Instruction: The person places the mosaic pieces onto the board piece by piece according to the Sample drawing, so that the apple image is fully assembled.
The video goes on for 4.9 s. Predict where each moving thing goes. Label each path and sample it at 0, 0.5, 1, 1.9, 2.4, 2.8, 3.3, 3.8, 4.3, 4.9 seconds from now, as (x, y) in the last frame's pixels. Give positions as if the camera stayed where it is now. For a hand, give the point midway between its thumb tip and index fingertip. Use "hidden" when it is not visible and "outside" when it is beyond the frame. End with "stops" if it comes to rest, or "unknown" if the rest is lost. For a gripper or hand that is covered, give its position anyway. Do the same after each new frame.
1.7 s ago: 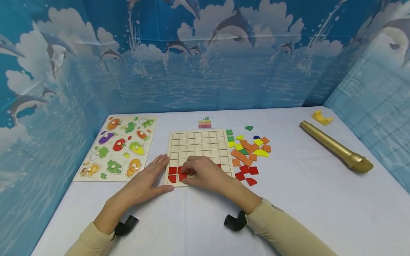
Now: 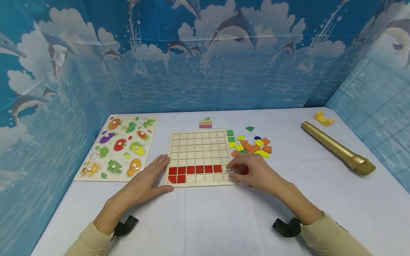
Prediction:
red square tile: (241, 178) (241, 178) (243, 177) (209, 176) (192, 177) stops
right hand: (234, 174) (245, 179) (248, 178) (214, 177) (197, 178) (195, 180) (203, 177) (233, 172) (257, 171) (263, 173)

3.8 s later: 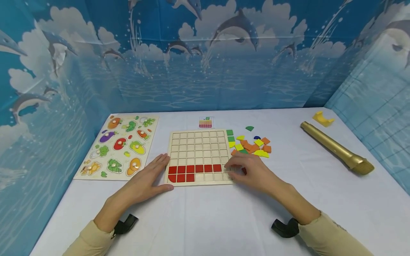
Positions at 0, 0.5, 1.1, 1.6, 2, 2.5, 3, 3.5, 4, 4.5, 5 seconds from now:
red square tile: (256, 170) (256, 170) (255, 171) (254, 170) (231, 170) (206, 175) (199, 177) stops
right hand: (233, 172) (256, 171) (262, 173) (262, 174) (239, 173) (213, 178) (206, 180) (215, 175) (246, 169) (251, 174) (251, 176)

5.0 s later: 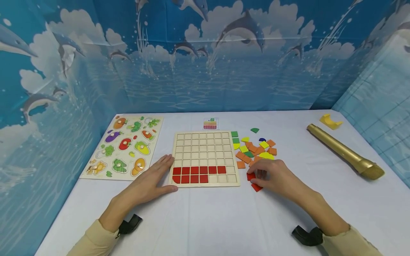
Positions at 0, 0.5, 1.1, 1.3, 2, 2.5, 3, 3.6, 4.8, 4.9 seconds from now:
red square tile: (251, 176) (239, 173) (216, 178) stops
red quarter-circle tile: (256, 187) (256, 187) hidden hidden hidden hidden (258, 186) (259, 183) (223, 178) (222, 178)
right hand: (256, 179) (243, 176) (220, 180) (219, 181) (232, 180) (253, 184) (258, 189) (259, 187) (231, 177) (231, 177)

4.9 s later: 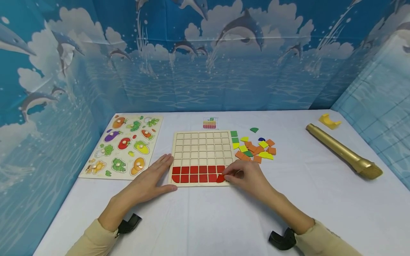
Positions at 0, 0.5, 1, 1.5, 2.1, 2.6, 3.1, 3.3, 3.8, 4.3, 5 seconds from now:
orange square tile: (253, 164) (253, 164) (253, 164) (253, 164) (253, 163) (252, 163) (230, 160) (218, 158) (188, 158) (178, 161) (176, 163)
right hand: (230, 177) (224, 179) (224, 181) (227, 178) (256, 165) (254, 165) (233, 161) (221, 158) (191, 159) (181, 162) (183, 163)

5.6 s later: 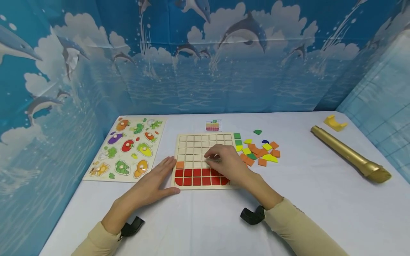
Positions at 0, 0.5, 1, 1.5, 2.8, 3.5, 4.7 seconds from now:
orange square tile: hidden hidden (244, 168) (243, 166) (183, 158) stops
right hand: (212, 161) (242, 166) (248, 170) (249, 168) (188, 158) (189, 157) (257, 149)

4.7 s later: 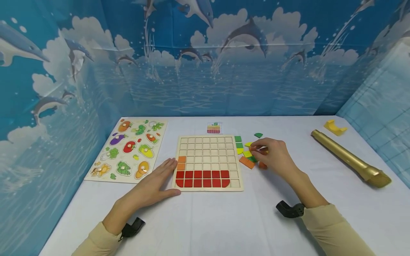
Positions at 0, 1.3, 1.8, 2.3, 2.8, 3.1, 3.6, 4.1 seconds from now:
orange square tile: (256, 151) (236, 152) (206, 155) (192, 158) stops
right hand: (258, 151) (240, 153) (210, 156) (195, 158) (192, 159) (191, 159) (199, 157) (229, 156)

